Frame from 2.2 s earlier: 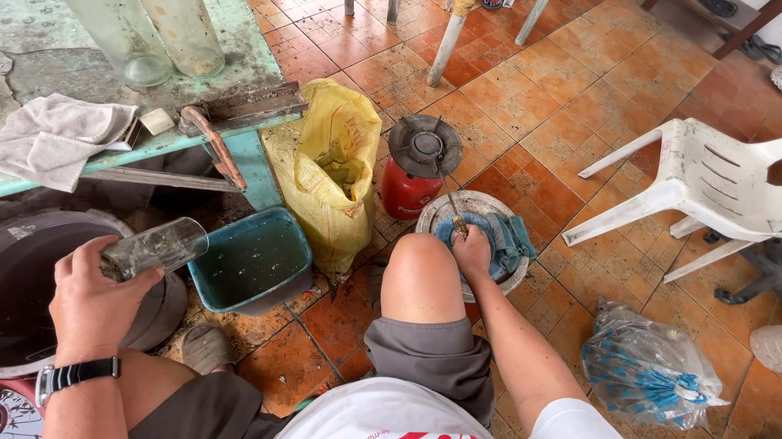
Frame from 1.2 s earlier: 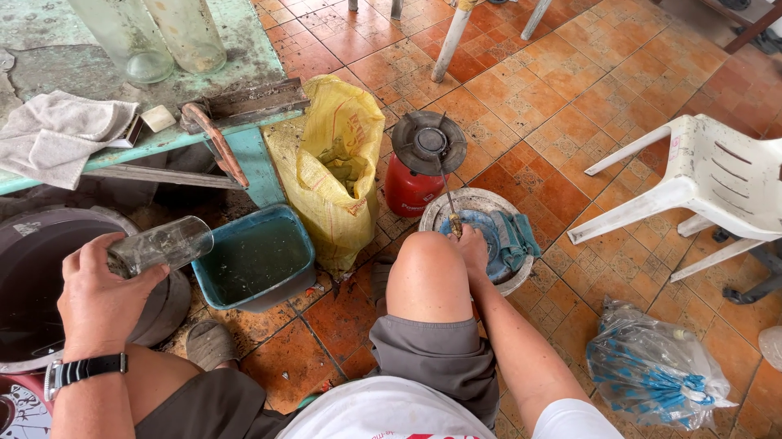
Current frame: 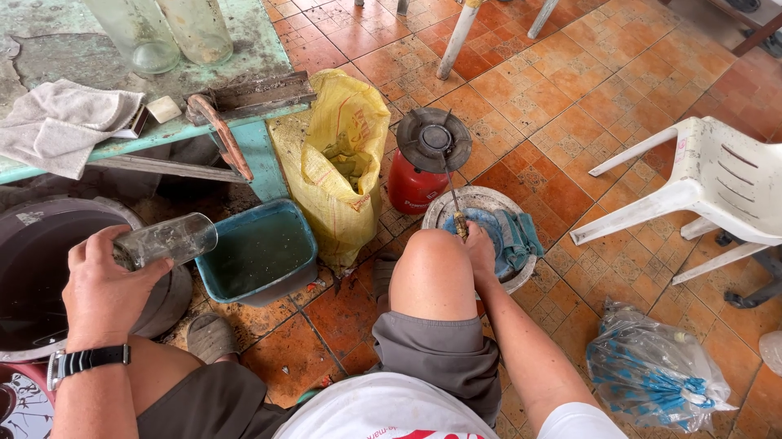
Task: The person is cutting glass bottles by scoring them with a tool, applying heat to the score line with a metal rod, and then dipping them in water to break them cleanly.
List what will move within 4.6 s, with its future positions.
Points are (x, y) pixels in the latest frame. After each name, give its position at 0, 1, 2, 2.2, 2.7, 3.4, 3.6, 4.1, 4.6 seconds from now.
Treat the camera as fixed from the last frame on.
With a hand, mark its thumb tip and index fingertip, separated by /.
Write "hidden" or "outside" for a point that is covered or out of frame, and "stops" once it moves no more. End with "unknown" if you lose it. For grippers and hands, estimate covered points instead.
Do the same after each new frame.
cut glass bottle bottom: (166, 243) (67, 249) (95, 244) (113, 259) stops
left hand: (167, 260)/(127, 232) (53, 274)/outside (68, 238)/(23, 240) (14, 250)/outside (37, 428)/(3, 429) outside outside outside outside
right hand: (458, 237)/(469, 222) (367, 225)/(357, 204) (321, 281)/(319, 267) (317, 282)/(315, 270) (313, 290)/(308, 276) (306, 296)/(311, 282) (303, 293)/(308, 280) (303, 285)/(307, 272) (310, 297)/(305, 284)

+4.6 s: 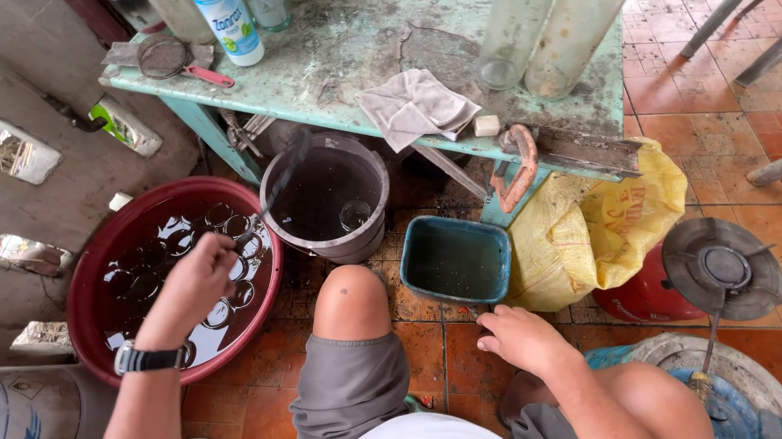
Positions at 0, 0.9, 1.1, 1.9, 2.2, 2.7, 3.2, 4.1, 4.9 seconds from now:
cut glass bottle bottom: (356, 216) (356, 216) (345, 220) (332, 211) (328, 199) (339, 185) hidden hidden hidden
black twisted wire hook: (276, 189) (317, 229) (316, 233) (303, 224) (300, 221) (318, 202) (333, 202) (284, 207) (258, 205)
left hand: (231, 257)/(236, 254) (279, 256)/(283, 253) (278, 253)/(284, 255) (283, 238)/(283, 245) (284, 234)/(285, 244) (306, 215)/(307, 221) (323, 209)/(324, 216) (263, 244)/(259, 253) (243, 254)/(242, 245)

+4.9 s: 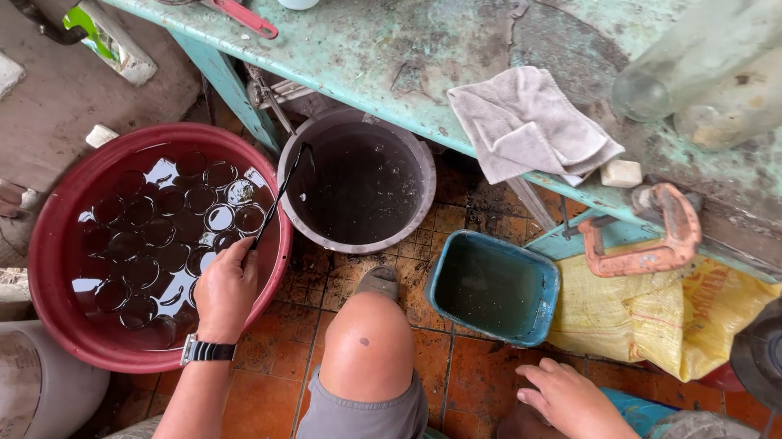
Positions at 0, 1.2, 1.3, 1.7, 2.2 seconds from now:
black twisted wire hook: (279, 198) (267, 203) (266, 206) (235, 180) (385, 26)
left hand: (252, 255)/(252, 241) (244, 264)/(246, 247) (240, 272)/(243, 254) (203, 283)/(208, 263) (306, 92)/(323, 50)

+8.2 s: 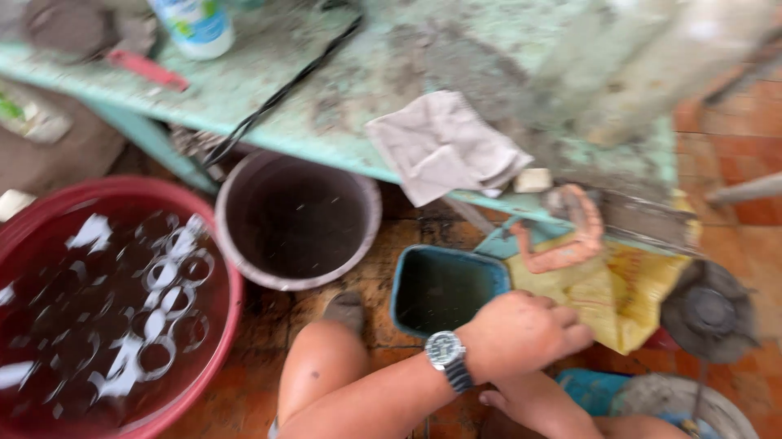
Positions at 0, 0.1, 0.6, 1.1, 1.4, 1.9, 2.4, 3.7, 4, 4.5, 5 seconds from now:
stained clear glass bottle: (654, 67) (654, 67) (654, 67) (654, 67) (654, 67) (693, 78) (771, 196) (655, 190) stops
light grey cloth: (445, 146) (445, 146) (445, 146) (445, 146) (445, 146) (445, 146) (445, 146) (585, 260) (619, 388) (584, 340) (583, 338)
left hand: (568, 339)/(568, 337) (564, 339)/(565, 336) (563, 328)/(552, 331) (539, 290)/(504, 286) (547, 265)/(521, 260) (537, 239)/(513, 236) (516, 230)/(498, 223) (547, 308)/(573, 303) outside/(607, 372) (575, 378)/(571, 330) (582, 388)/(571, 371)
right hand: (481, 398)/(480, 368) (482, 400)/(476, 374) (482, 415)/(491, 401) (643, 362)/(620, 351) outside outside outside (576, 338)/(554, 334) (573, 353)/(528, 332) (601, 345)/(561, 308) (575, 328)/(568, 310)

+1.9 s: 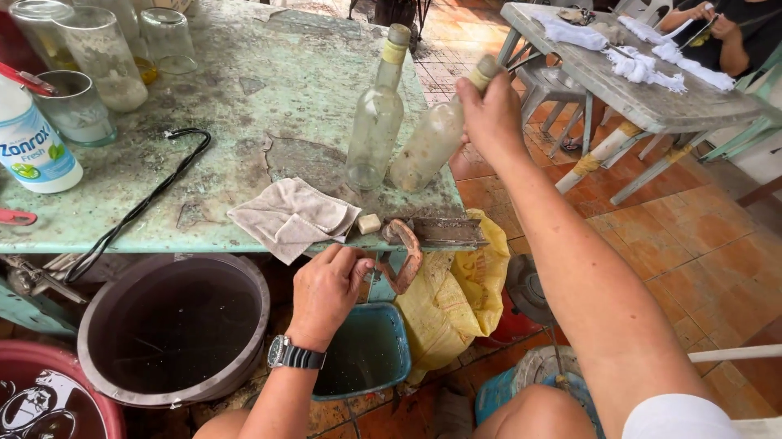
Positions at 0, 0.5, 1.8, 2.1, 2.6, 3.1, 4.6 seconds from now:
stained clear glass bottle: (434, 140) (502, 197) (458, 212) stops
light grey cloth: (293, 217) (293, 217) (391, 258) (465, 349) (436, 322) (443, 325) (275, 202)
left hand: (371, 259)/(358, 264) (353, 257)/(341, 257) (380, 300)/(391, 289) (459, 393)/(449, 340) (428, 352)/(420, 320) (446, 364)/(442, 358) (259, 207)/(244, 187)
right hand: (463, 82)/(472, 77) (583, 168)/(569, 177) (438, 331)/(423, 336) (439, 344)/(407, 343) (451, 328)/(422, 313) (441, 327)/(433, 316) (428, 360)/(399, 352)

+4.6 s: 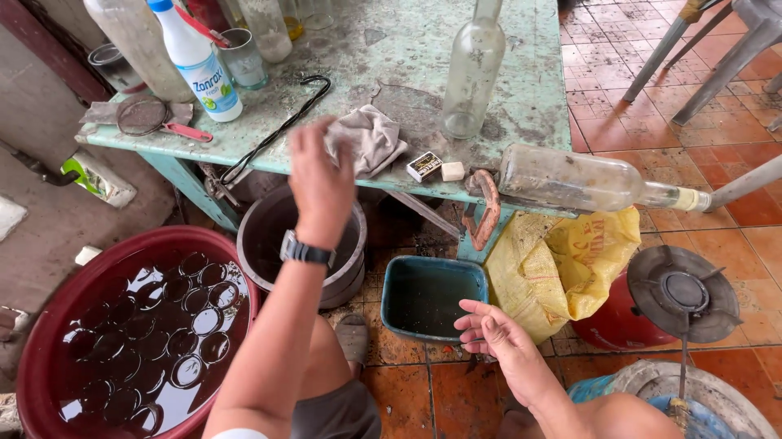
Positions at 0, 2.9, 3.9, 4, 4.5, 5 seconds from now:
left hand: (344, 140)/(334, 121) (500, 275)/(527, 303) (498, 273)/(518, 301) (498, 274)/(516, 297) (489, 283)/(507, 304) (495, 276)/(511, 302)

